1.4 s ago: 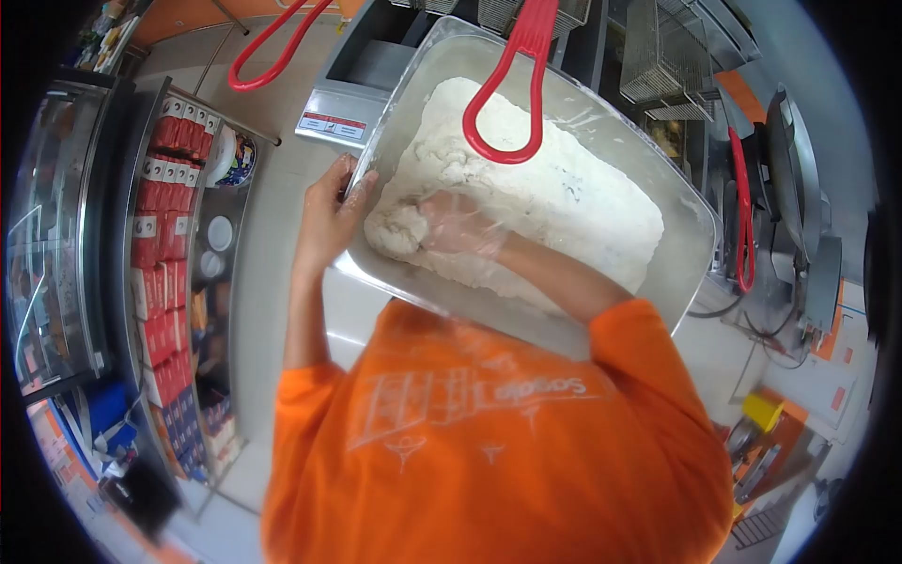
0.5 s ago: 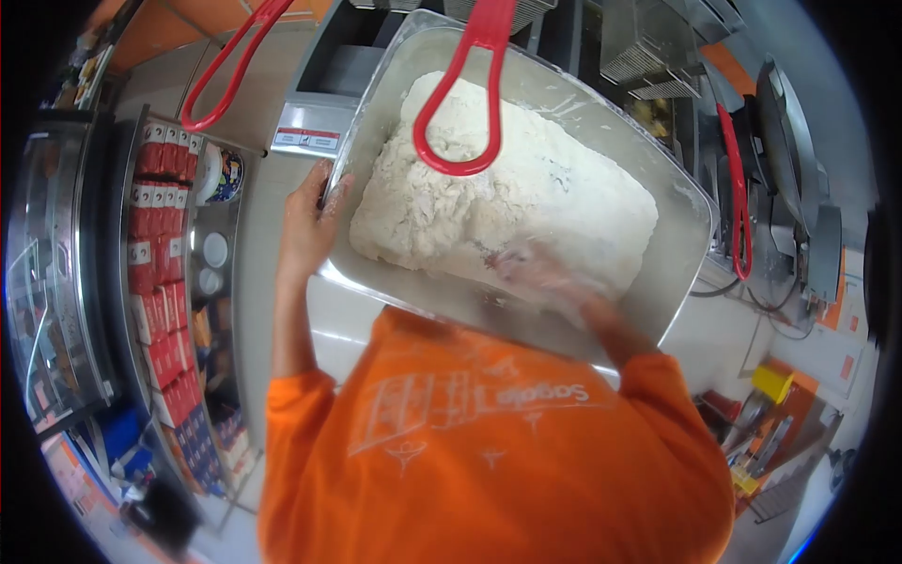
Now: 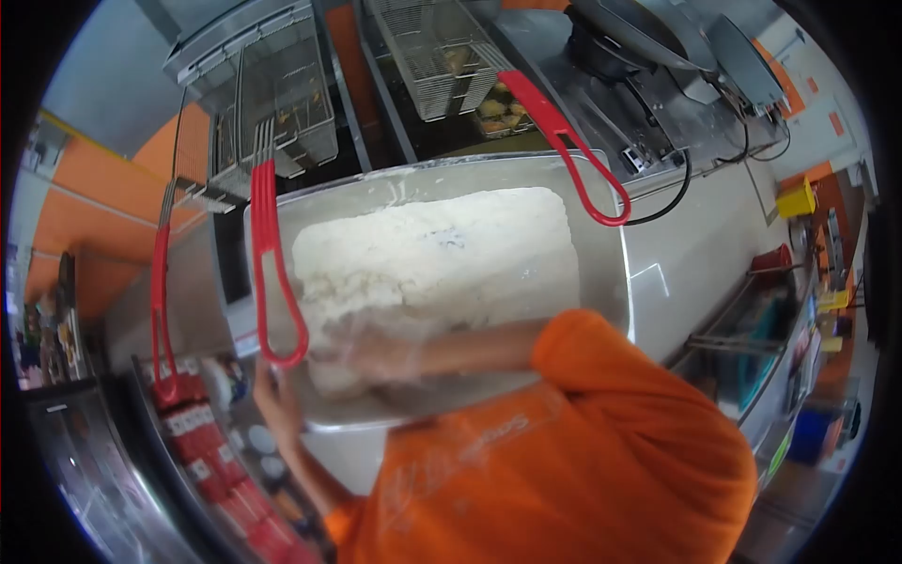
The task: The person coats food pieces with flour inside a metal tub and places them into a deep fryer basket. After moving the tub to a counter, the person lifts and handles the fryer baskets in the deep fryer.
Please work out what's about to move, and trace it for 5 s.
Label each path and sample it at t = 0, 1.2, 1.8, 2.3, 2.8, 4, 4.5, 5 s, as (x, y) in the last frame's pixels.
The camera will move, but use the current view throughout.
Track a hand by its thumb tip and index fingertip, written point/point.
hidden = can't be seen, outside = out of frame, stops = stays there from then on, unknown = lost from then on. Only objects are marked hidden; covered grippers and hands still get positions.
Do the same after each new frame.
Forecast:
metal tub of flour: (437, 289) (436, 268) (439, 264) (433, 266) (433, 264) (372, 303) stops
left hand: (282, 364)/(276, 354) (272, 344)/(255, 334) (273, 341)/(269, 339) (270, 343)/(252, 335) (266, 342)/(247, 334) (269, 339)/(257, 332) (271, 342)/(257, 331) (269, 335)/(255, 325)
right hand: (354, 361)/(325, 340) (306, 339)/(307, 316) (344, 376)/(340, 360) (338, 343)/(325, 327) (367, 324)/(350, 304) (328, 327)/(310, 314) (351, 346)/(347, 338) (395, 305)/(393, 256)

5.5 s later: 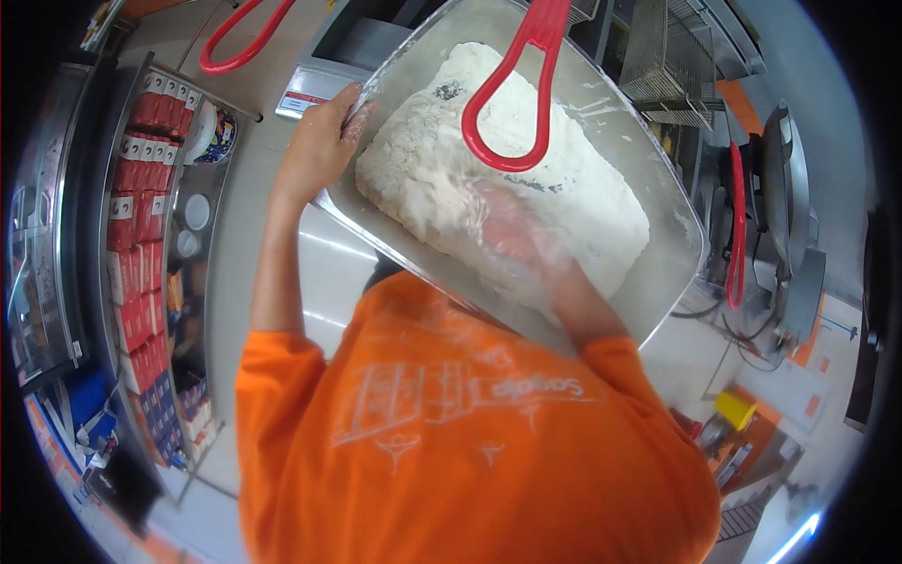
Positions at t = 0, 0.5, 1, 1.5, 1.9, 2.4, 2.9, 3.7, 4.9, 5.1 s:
metal tub of flour: (510, 172) (505, 169) (509, 173) (512, 169) (508, 173) (510, 175) (529, 175) (512, 173) stops
right hand: (480, 193)/(465, 193) (487, 202)/(467, 172) (430, 188)/(428, 145) (394, 170)/(399, 135) (444, 194)/(422, 153) (492, 198)/(483, 155) (442, 158)/(436, 125) (532, 149)/(495, 147) (523, 164)/(521, 103) (576, 162)/(574, 120)

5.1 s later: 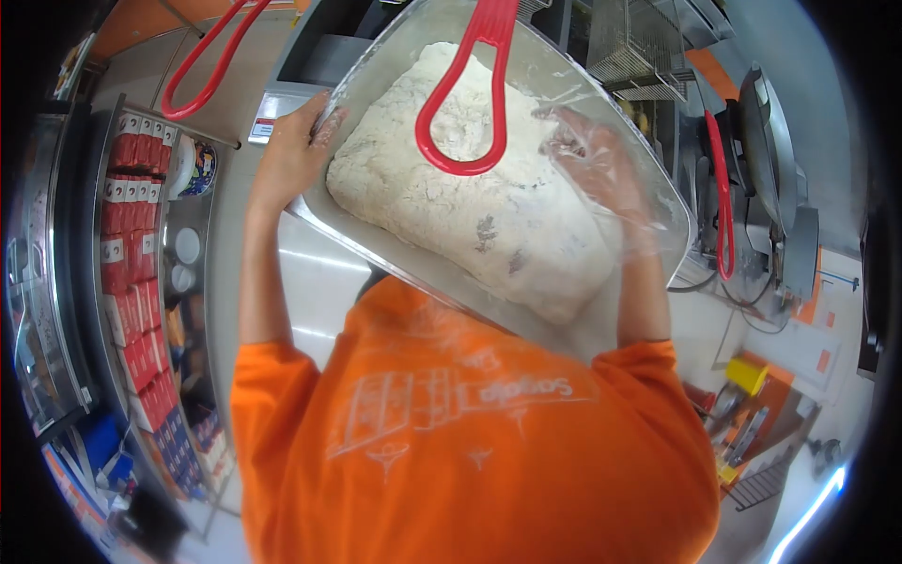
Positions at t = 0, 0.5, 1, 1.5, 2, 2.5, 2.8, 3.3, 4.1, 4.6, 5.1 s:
metal tub of flour: (486, 169) (493, 170) (488, 170) (484, 172) (484, 174) (490, 174) (490, 173) (527, 175) (530, 162) (494, 165) (483, 170)
flour-coated food piece: hidden hidden hidden hidden hidden hidden (552, 193) (668, 171) (666, 19) hidden hidden
right hand: (547, 153)/(539, 112) (511, 154)/(502, 119) (532, 141)/(525, 135) (517, 160)/(512, 148) (531, 214)/(535, 199) (507, 202)/(504, 181) (554, 202)/(553, 181) (690, 188)/(691, 160) (670, 23)/(666, 11) (523, 187)/(520, 166) (517, 181)/(510, 163)

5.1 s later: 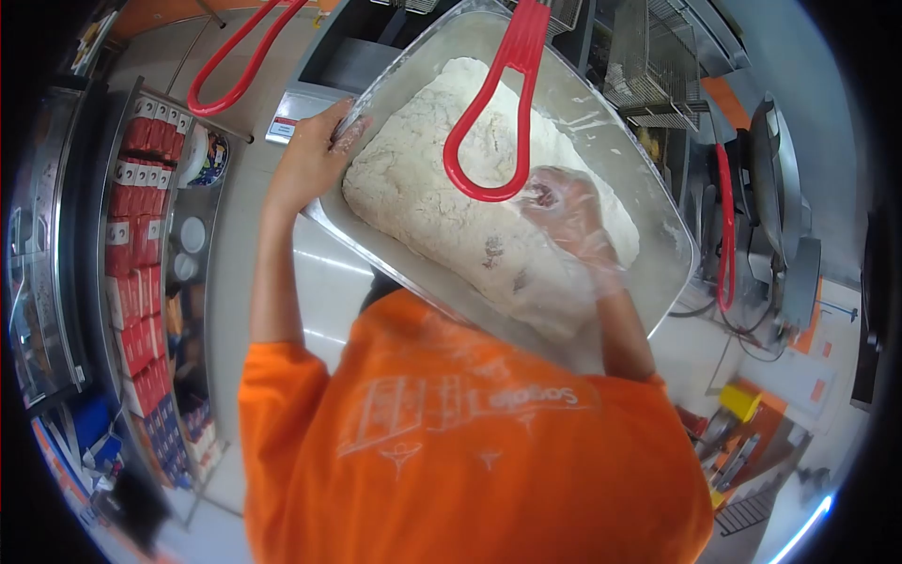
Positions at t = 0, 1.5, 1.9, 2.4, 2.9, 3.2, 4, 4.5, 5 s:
metal tub of flour: (498, 190) (536, 186) (521, 191) (508, 194) (494, 203) (496, 199) (539, 208) (519, 212) (518, 200)
flour-coated food piece: (536, 196) (680, 50) hidden hidden hidden hidden hidden hidden hidden
flour-coated food piece: hidden hidden hidden hidden hidden hidden (544, 214) (562, 244) (504, 216)
left hand: (365, 126)/(353, 114) (356, 125)/(343, 105) (357, 126)/(345, 106) (363, 122)/(354, 105) (363, 123)/(351, 104) (367, 124)/(358, 110) (358, 115)/(345, 96) (339, 123)/(340, 97) (349, 121)/(342, 95)
right hand: (529, 203)/(524, 184) (693, 49)/(696, 52) (750, 68)/(743, 55) (506, 162)/(510, 144) (482, 137)/(478, 136) (425, 167)/(427, 162) (542, 218)/(535, 200) (563, 260)/(538, 229) (504, 223)/(508, 223)

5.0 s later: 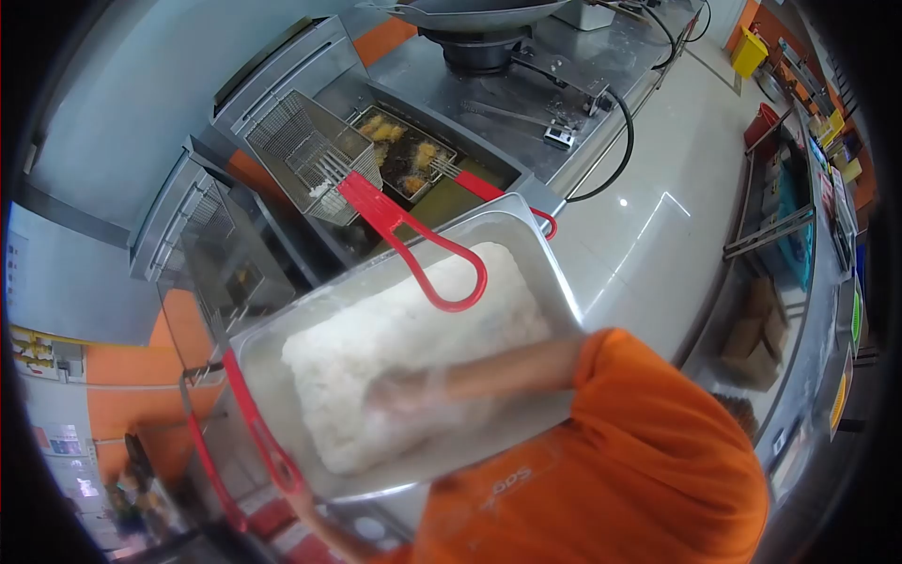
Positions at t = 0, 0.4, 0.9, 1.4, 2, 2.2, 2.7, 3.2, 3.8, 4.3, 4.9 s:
metal tub of flour: (409, 350) (410, 350) (409, 362) (376, 365) (362, 407) (359, 411) (358, 415) (360, 418) (359, 422) (358, 424) (352, 427)
flour-coated food piece: (383, 405) (380, 409) (238, 210) hidden hidden hidden hidden hidden hidden hidden hidden
flour-coated food piece: hidden hidden hidden hidden hidden hidden hidden hidden hidden (379, 418) (384, 397)
right hand: (387, 408)/(392, 402) (379, 417)/(386, 417) (239, 242)/(246, 231) (269, 160)/(260, 143) (347, 391)/(336, 382) (347, 371)/(343, 366) (371, 370)/(356, 362) (359, 386)/(345, 372) (420, 387)/(397, 380) (391, 415)/(366, 417) (391, 397)/(368, 386)

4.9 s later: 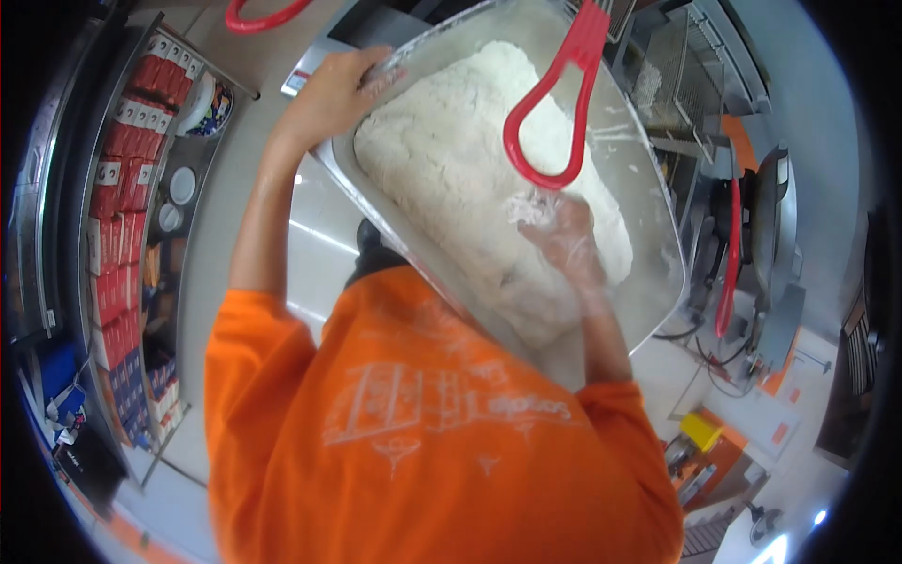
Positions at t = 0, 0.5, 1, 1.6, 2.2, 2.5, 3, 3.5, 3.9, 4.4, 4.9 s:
metal tub of flour: (500, 183) (551, 185) (548, 176) (511, 171) (557, 207) (547, 212) (526, 214) (581, 262) (568, 324) (571, 488) (572, 522)
flour-coated food piece: (530, 209) (801, 172) (691, 113) hidden hidden hidden hidden hidden hidden hidden hidden
left hand: (399, 77)/(386, 53) (404, 73)/(394, 61) (386, 77)/(380, 62) (404, 73)/(393, 59) (408, 72)/(408, 59) (396, 70)/(396, 56) (371, 78)/(381, 51) (394, 72)/(390, 60) (408, 167)/(398, 159) (599, 390)/(597, 381) (626, 493)/(629, 486)
right hand: (531, 218)/(539, 187) (801, 186)/(811, 166) (696, 115)/(697, 93) (575, 271)/(570, 246) (472, 106)/(470, 97) (482, 129)/(478, 118) (541, 237)/(539, 217) (634, 372)/(652, 373) (595, 404)/(605, 397) (546, 540)/(546, 539) (502, 554)/(498, 553)

